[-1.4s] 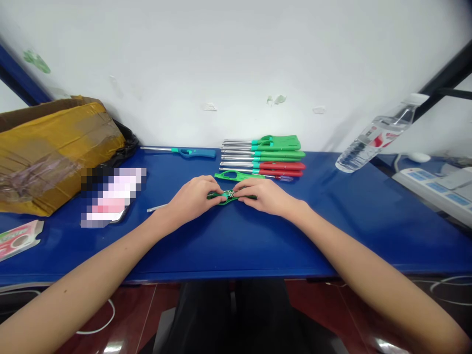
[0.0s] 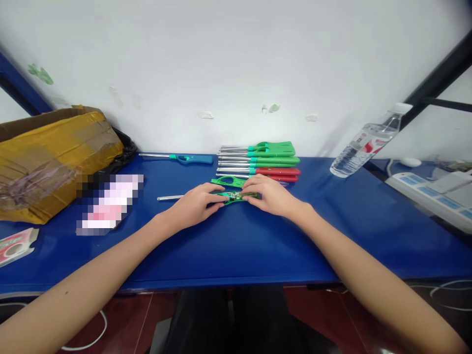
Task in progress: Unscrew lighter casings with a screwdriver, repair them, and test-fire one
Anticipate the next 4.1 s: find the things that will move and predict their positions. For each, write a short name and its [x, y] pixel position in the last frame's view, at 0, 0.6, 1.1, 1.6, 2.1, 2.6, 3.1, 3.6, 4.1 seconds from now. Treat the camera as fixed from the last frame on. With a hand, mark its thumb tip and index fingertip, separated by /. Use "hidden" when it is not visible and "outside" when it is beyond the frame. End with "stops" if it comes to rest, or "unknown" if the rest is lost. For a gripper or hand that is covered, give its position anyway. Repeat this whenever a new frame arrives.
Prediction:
left hand: [223, 204]/[230, 201] [222, 206]/[230, 205] [224, 207]/[232, 203] [222, 204]/[227, 190] [220, 209]/[226, 199] [213, 199]/[216, 201] [216, 202]/[218, 202] [218, 203]/[216, 201] [224, 205]/[218, 196]

